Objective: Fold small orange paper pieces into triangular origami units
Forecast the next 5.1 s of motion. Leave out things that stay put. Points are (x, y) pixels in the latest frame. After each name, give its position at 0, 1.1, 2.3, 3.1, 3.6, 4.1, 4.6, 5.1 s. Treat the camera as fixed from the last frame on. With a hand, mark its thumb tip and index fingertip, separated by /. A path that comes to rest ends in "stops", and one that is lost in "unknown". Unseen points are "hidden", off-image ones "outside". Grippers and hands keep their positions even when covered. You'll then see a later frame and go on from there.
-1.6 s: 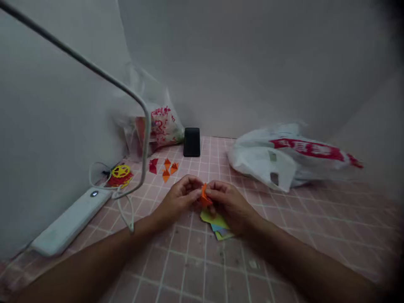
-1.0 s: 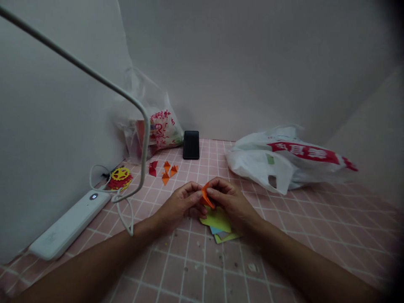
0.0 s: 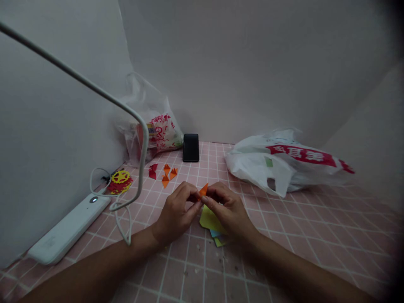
orange folded origami paper: (203, 192) (200, 189) (201, 194) (201, 196) (206, 202) (205, 199) (205, 200) (204, 192)
left hand: (200, 201)/(201, 200) (203, 197)/(200, 195) (199, 199)/(197, 200) (202, 197)/(197, 193) (206, 202)/(202, 193) (207, 199)/(204, 204) (210, 202)/(204, 206) (204, 195)/(200, 203)
right hand: (202, 197)/(202, 197) (204, 197)/(204, 198) (207, 200)/(203, 205) (206, 200)/(205, 198) (207, 192)/(209, 200) (206, 190)/(209, 199) (206, 190)/(213, 205) (204, 195)/(207, 200)

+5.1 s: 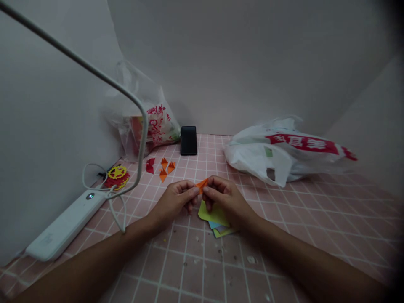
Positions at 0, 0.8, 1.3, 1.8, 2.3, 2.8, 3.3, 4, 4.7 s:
orange folded origami paper: (201, 185) (202, 187) (199, 194) (202, 189) (201, 190) (199, 190) stops
left hand: (202, 187)/(197, 196) (203, 191)/(197, 197) (203, 191)/(198, 197) (203, 194)/(201, 186) (202, 192)/(199, 192) (203, 198)/(199, 190) (203, 199)/(201, 194) (197, 192)/(196, 192) (196, 185)/(194, 183)

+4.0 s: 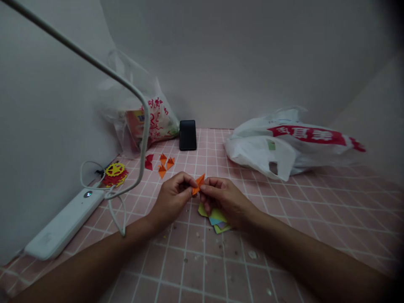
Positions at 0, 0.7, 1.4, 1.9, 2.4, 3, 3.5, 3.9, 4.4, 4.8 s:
left hand: (196, 188)/(195, 188) (196, 180)/(193, 179) (202, 185)/(199, 188) (205, 187)/(200, 196) (204, 187)/(203, 193) (198, 181)/(194, 189) (199, 180)/(193, 190) (196, 178)/(191, 188) (198, 179)/(194, 190) (198, 179)/(195, 191)
right hand: (199, 188)/(203, 193) (198, 184)/(204, 190) (200, 181)/(205, 190) (200, 184)/(206, 190) (202, 179)/(208, 188) (204, 175)/(210, 185) (199, 182)/(205, 186) (200, 181)/(207, 186) (199, 184)/(203, 189) (198, 183)/(202, 188)

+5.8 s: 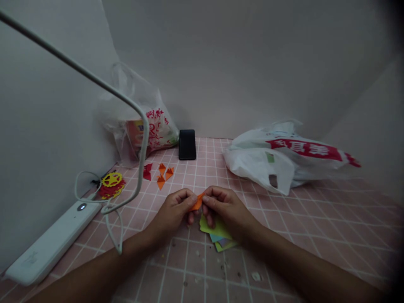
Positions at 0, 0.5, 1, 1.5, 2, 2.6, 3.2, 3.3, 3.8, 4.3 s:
orange folded origami paper: (198, 202) (198, 203) (199, 206) (202, 203) (199, 203) (197, 199) (209, 205) (211, 207) (208, 209) (207, 212)
left hand: (199, 195)/(196, 206) (199, 196)/(197, 207) (202, 199)/(197, 210) (207, 201)/(198, 209) (200, 196)/(196, 207) (202, 199)/(195, 207) (210, 213)/(206, 208) (211, 215)/(207, 210) (206, 210)/(206, 209) (205, 209)/(204, 211)
right hand: (201, 197)/(204, 204) (200, 198)/(204, 204) (201, 198)/(207, 206) (201, 195)/(207, 206) (201, 195)/(206, 206) (198, 193)/(206, 203) (218, 203)/(220, 218) (217, 205)/(220, 220) (207, 218)/(213, 230) (205, 221)/(211, 234)

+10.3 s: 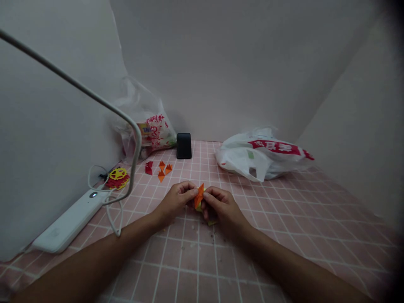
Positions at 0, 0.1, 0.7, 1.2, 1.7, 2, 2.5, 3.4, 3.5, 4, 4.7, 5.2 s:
left hand: (202, 190)/(197, 196) (202, 190)/(197, 196) (203, 194)/(197, 198) (204, 194)/(199, 198) (206, 199)/(200, 202) (206, 198)/(199, 201) (205, 195)/(198, 198) (200, 187)/(197, 194) (199, 185)/(196, 194) (196, 185)/(198, 189) (202, 192)/(199, 196) (202, 193)/(200, 196)
right hand: (201, 193)/(202, 201) (201, 193)/(202, 201) (201, 194)/(202, 202) (201, 195)/(204, 203) (203, 190)/(206, 199) (206, 186)/(208, 199) (208, 185)/(212, 194) (199, 196)/(203, 205) (199, 196)/(204, 205) (200, 193)/(203, 199) stops

